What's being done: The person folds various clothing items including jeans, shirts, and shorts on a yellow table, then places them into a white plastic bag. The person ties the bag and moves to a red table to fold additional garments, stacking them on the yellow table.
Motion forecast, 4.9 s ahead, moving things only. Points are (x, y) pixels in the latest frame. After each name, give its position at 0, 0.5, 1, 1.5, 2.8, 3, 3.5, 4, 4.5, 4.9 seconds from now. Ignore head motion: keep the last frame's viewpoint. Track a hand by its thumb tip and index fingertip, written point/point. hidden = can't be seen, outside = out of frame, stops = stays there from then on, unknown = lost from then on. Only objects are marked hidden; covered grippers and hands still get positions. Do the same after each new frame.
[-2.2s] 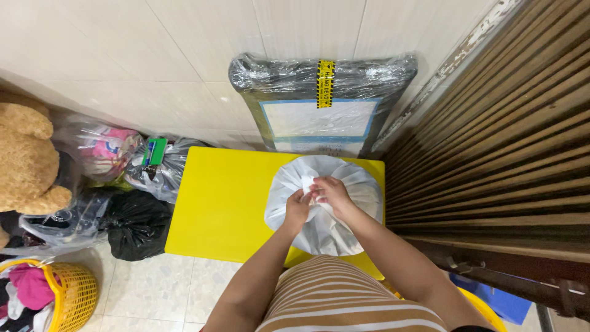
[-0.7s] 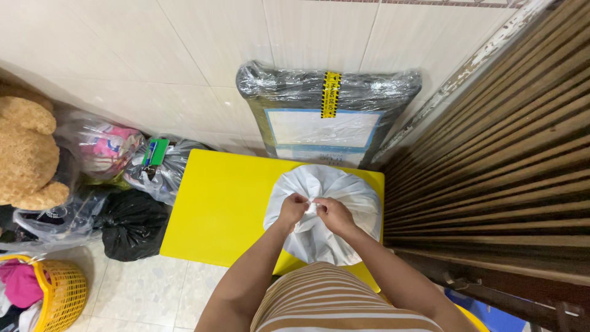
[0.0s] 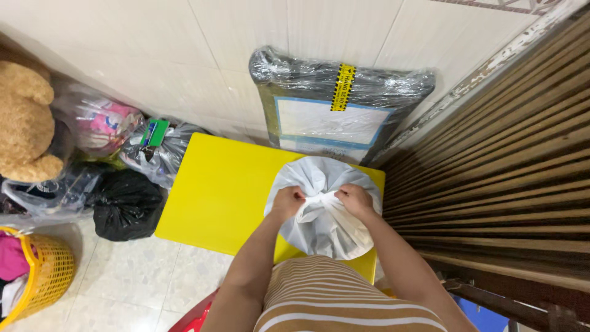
white plastic bag of clothes: (324, 207) (324, 210) (325, 214) (322, 215) (134, 280) (108, 290) (110, 299) (150, 266) stops
left hand: (306, 201)/(304, 199) (281, 221)/(276, 215) (304, 230)/(302, 206) (316, 212)/(317, 210) (85, 306)/(83, 297) (55, 318)/(51, 310) (75, 307)/(73, 302) (127, 278)/(126, 277) (132, 266)/(116, 261) (139, 294)/(122, 291)
right hand: (334, 196)/(338, 196) (316, 209)/(324, 187) (317, 215)/(319, 194) (339, 224)/(342, 197) (240, 243)/(240, 228) (232, 246)/(232, 231) (241, 245)/(243, 231) (252, 249)/(257, 236) (240, 249)/(246, 236) (216, 235)/(218, 213)

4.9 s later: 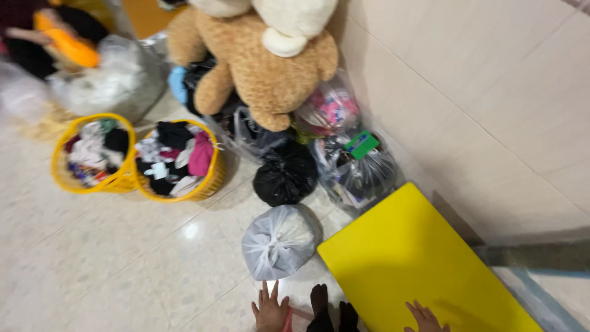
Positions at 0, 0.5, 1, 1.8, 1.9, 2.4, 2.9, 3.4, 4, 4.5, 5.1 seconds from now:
left hand: (289, 298)/(276, 278) outside outside (290, 326)/(277, 300) (297, 313)/(289, 285) (383, 297)/(405, 278) (379, 306)/(403, 295) (348, 316)/(351, 282) outside/(282, 314) outside (55, 330)/(13, 328)
right hand: (396, 318)/(405, 292) (408, 318)/(410, 285) (407, 312)/(400, 278) outside outside outside outside outside (342, 318)/(345, 279) outside/(203, 303) (77, 304)/(59, 273)

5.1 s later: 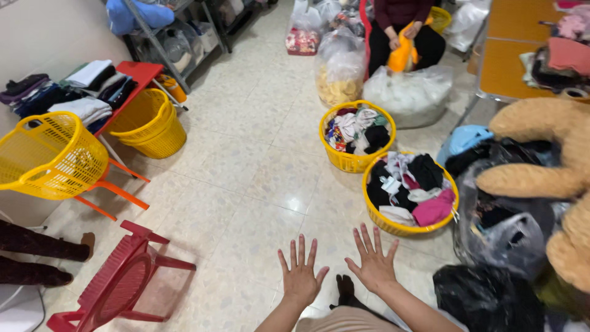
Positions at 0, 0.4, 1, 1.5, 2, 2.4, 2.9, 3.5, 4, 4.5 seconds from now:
folded clothes stack with white top: (100, 82) (100, 82) (100, 82) (100, 82) (100, 82) (100, 82) (100, 82) (102, 83) (124, 74) (134, 75)
left hand: (328, 265)/(313, 237) (288, 192)/(272, 178) (235, 105)/(226, 95) (207, 70)/(196, 67) (159, 55)/(148, 51) (126, 51)/(112, 46) (86, 61)/(73, 61) (95, 80)/(76, 93) (113, 68)/(101, 83) (112, 88)/(125, 98)
right hand: (347, 262)/(356, 229) (308, 179)/(309, 154) (256, 106)/(260, 89) (234, 59)/(234, 46) (186, 43)/(186, 33) (164, 31)/(162, 23) (125, 46)/(123, 41) (118, 79)/(124, 87) (142, 73)/(143, 80) (140, 57)/(145, 69)

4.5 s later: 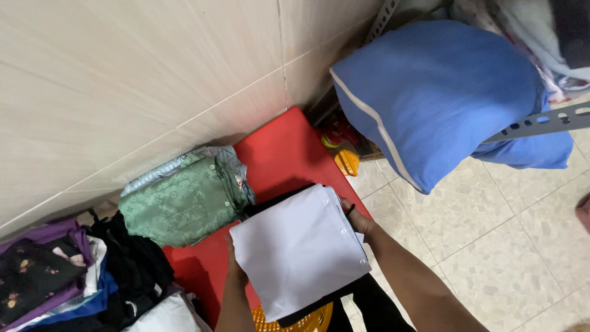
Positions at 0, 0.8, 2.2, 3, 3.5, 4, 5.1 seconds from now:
folded clothes stack with white top: (301, 252) (316, 277) outside outside outside outside outside
left hand: (239, 232)/(252, 233) (259, 266)/(274, 255) outside outside outside outside outside
right hand: (340, 199)/(328, 208) (319, 222)/(311, 231) outside outside outside outside outside

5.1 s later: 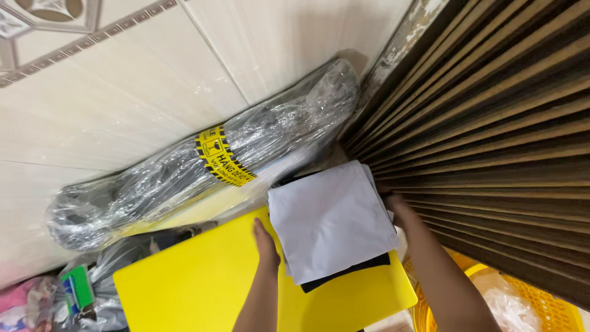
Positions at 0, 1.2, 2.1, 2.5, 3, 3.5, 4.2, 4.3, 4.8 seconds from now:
folded clothes stack with white top: (334, 223) (327, 203) stops
left hand: (257, 220)/(261, 221) (321, 253)/(297, 222) outside outside outside outside outside outside outside
right hand: (384, 182)/(378, 182) (319, 235)/(315, 205) (275, 307)/(259, 276) outside outside outside outside outside outside

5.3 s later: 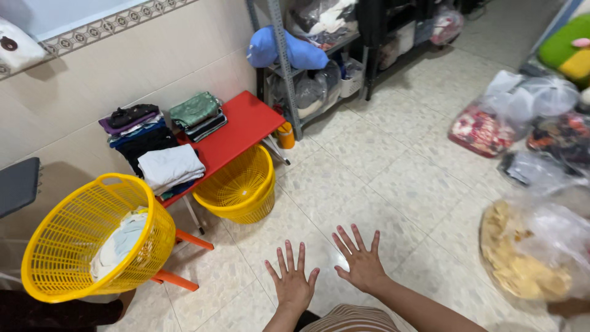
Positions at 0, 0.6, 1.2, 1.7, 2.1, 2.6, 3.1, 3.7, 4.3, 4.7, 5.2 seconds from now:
folded clothes stack with green top: (198, 115) (198, 115) (198, 115) (199, 122) (206, 125) (236, 156) (239, 243) outside outside hidden hidden
right hand: (336, 270)/(336, 235) (268, 143)/(269, 122) (217, 102)/(229, 92) (208, 108)/(222, 108) (213, 107)/(216, 114) (242, 139)/(246, 149) (231, 225)/(237, 232) outside outside unknown

